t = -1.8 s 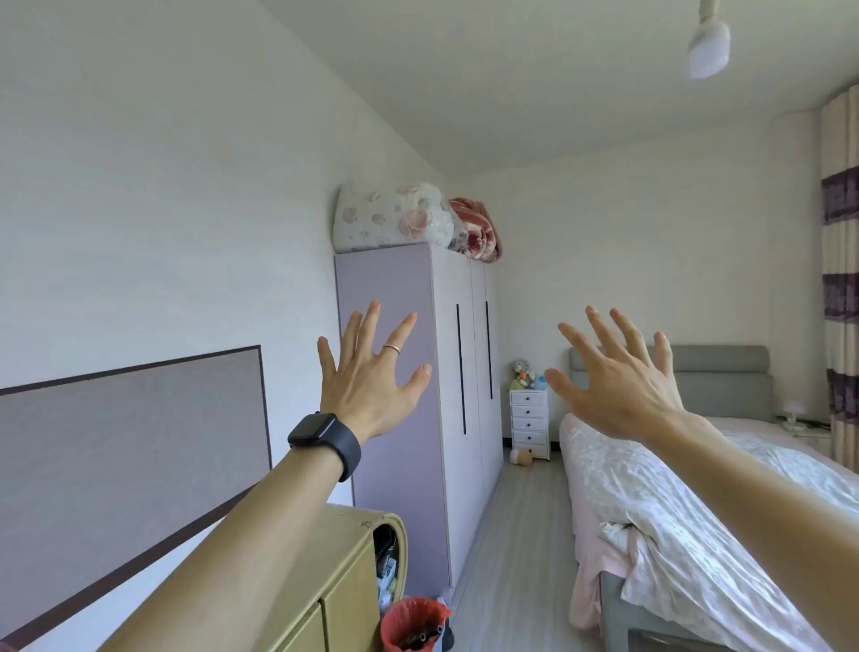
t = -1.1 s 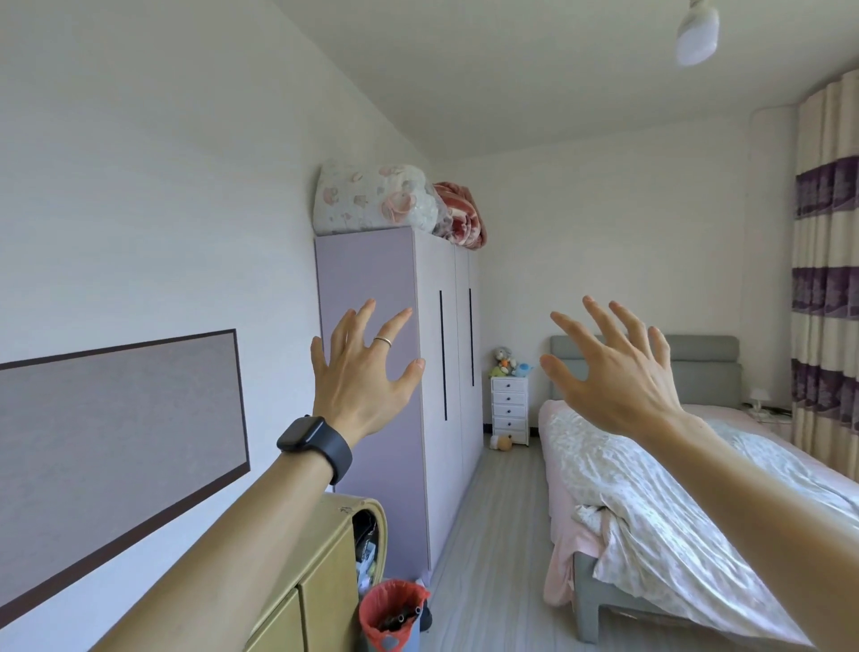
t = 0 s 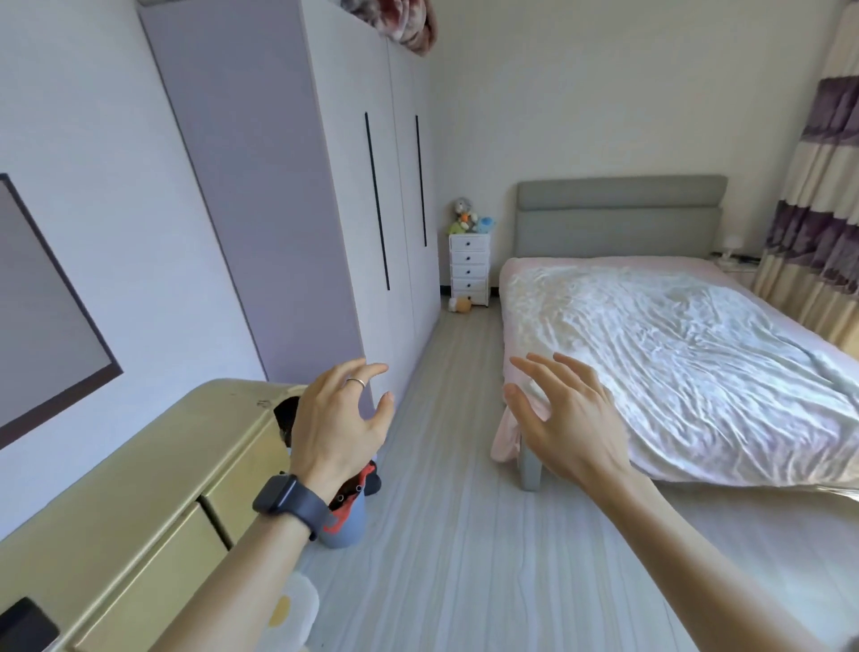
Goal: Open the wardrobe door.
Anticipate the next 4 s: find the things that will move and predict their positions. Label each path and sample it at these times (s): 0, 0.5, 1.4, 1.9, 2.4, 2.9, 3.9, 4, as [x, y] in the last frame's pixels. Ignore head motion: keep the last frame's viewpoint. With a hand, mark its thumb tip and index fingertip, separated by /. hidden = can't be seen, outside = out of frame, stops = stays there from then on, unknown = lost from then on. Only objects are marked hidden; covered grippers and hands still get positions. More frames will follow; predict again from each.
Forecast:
wardrobe door with long black handle: [352, 202] [352, 202] [352, 202] [352, 202] [352, 202] [314, 167] [332, 166] [339, 165]
left hand: [386, 396]/[384, 371] [430, 294]/[428, 282] [409, 222]/[405, 215] [395, 196]/[391, 189] [373, 168]/[366, 155] [370, 170]/[365, 170] [384, 171]/[381, 174] [390, 172]/[389, 174]
right hand: [511, 387]/[513, 356] [498, 289]/[498, 278] [448, 219]/[446, 214] [430, 196]/[427, 191] [389, 176]/[385, 167] [373, 170]/[372, 157] [382, 177]/[376, 164] [389, 182]/[382, 172]

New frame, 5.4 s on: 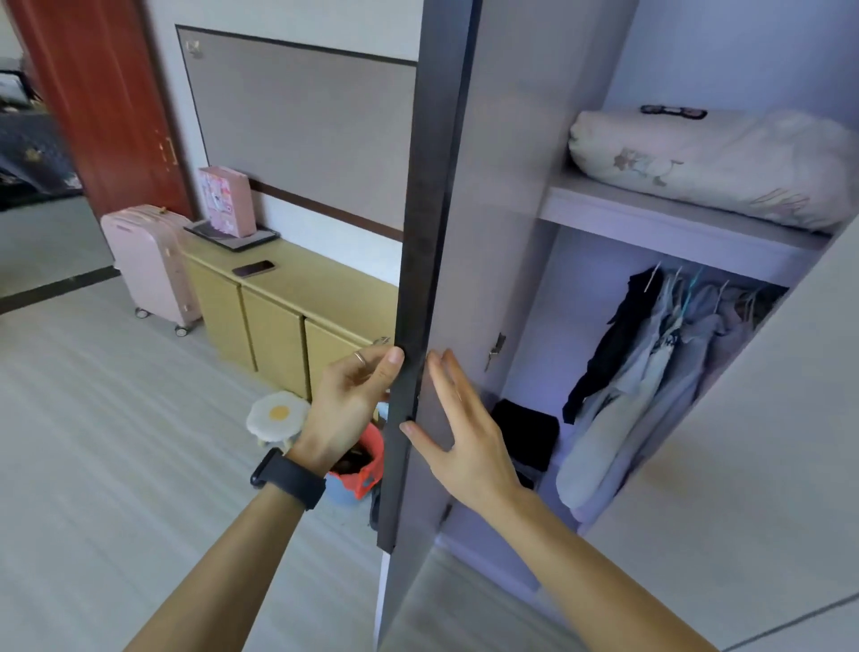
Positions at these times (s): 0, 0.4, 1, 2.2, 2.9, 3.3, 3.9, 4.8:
wardrobe door with long black handle: [483, 289] [476, 303] [469, 307] stops
plain wardrobe door without handle: [752, 484] [752, 484] [752, 484] outside outside outside outside outside
left hand: [397, 347]/[414, 352] [414, 389]/[409, 354] [647, 513]/[653, 483] outside outside outside outside outside
right hand: [407, 419]/[438, 351] [445, 450]/[455, 393] [735, 561]/[740, 535] outside outside outside outside outside

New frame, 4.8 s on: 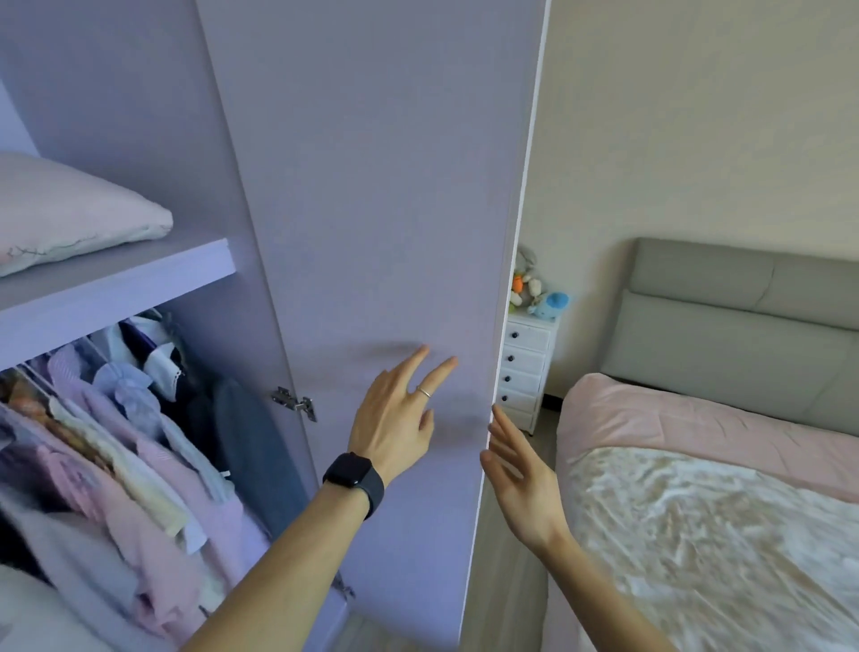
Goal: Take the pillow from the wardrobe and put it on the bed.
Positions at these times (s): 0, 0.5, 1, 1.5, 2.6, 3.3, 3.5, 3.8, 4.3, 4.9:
plain wardrobe door without handle: [389, 296] [166, 114] stops
pale pink pillow with bow patch: [60, 208] [60, 208] [60, 208] [60, 208] outside outside hidden hidden hidden outside
left hand: [425, 408]/[446, 353] [244, 622]/[229, 573] outside outside outside outside outside outside outside outside
right hand: [486, 451]/[493, 406] [308, 599]/[298, 573] [37, 439]/[10, 409] outside [56, 320]/outside outside outside outside outside [139, 394]/[219, 295]

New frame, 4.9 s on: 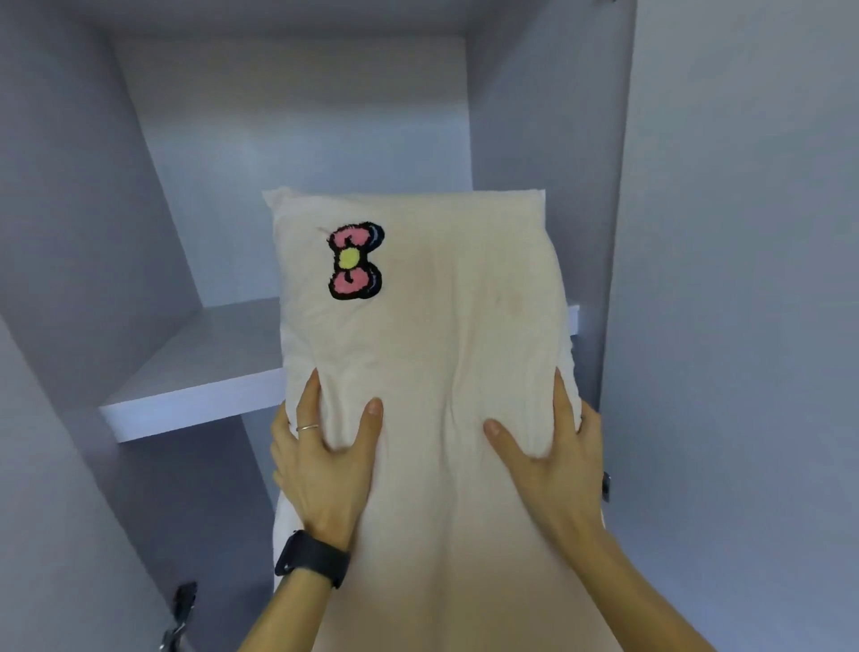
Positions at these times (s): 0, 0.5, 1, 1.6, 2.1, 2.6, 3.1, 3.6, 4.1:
pale pink pillow with bow patch: [443, 444] [631, 641] outside hidden hidden hidden hidden hidden hidden
left hand: [374, 405]/[315, 371] [511, 611]/[477, 547] outside unknown
right hand: [491, 426]/[563, 365] outside unknown

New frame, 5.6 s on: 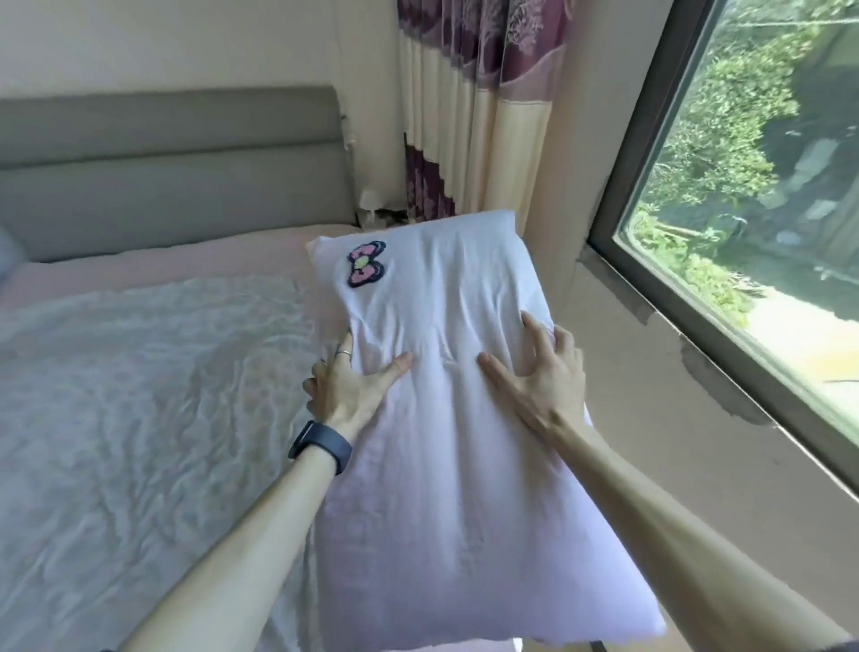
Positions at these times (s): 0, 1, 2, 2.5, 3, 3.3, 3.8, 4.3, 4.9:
pale pink pillow with bow patch: [456, 423] [487, 360] [352, 233] [328, 191] [302, 179] [288, 185] [279, 201] [281, 222] [288, 216]
left hand: [412, 351]/[346, 326] [441, 336]/[388, 358] [322, 229]/[295, 247] [303, 196]/[284, 218] [286, 187]/[272, 207] [274, 195]/[263, 215] [273, 218]/[259, 232] [298, 236]/[281, 246] [320, 239]/[317, 250]
right hand: [487, 353]/[526, 312] [478, 328]/[480, 307] [355, 226]/[361, 220] [326, 188]/[328, 184] [303, 181]/[302, 181] [280, 188]/[274, 187] [280, 204]/[274, 201] [295, 230]/[286, 227] [316, 216]/[312, 223]

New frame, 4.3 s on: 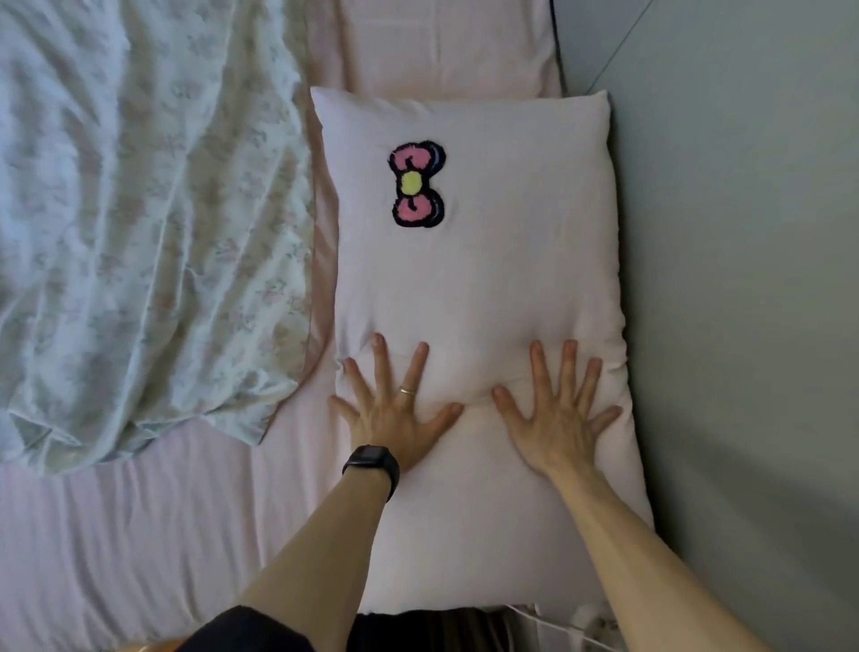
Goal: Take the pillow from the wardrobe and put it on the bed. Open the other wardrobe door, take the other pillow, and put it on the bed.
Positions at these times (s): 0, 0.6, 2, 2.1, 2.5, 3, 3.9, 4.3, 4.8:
pale pink pillow with bow patch: [483, 350] [469, 390] stops
left hand: [458, 402]/[416, 345] [285, 538]/[286, 502] unknown
right hand: [503, 386]/[542, 346] [449, 524]/[460, 481] unknown

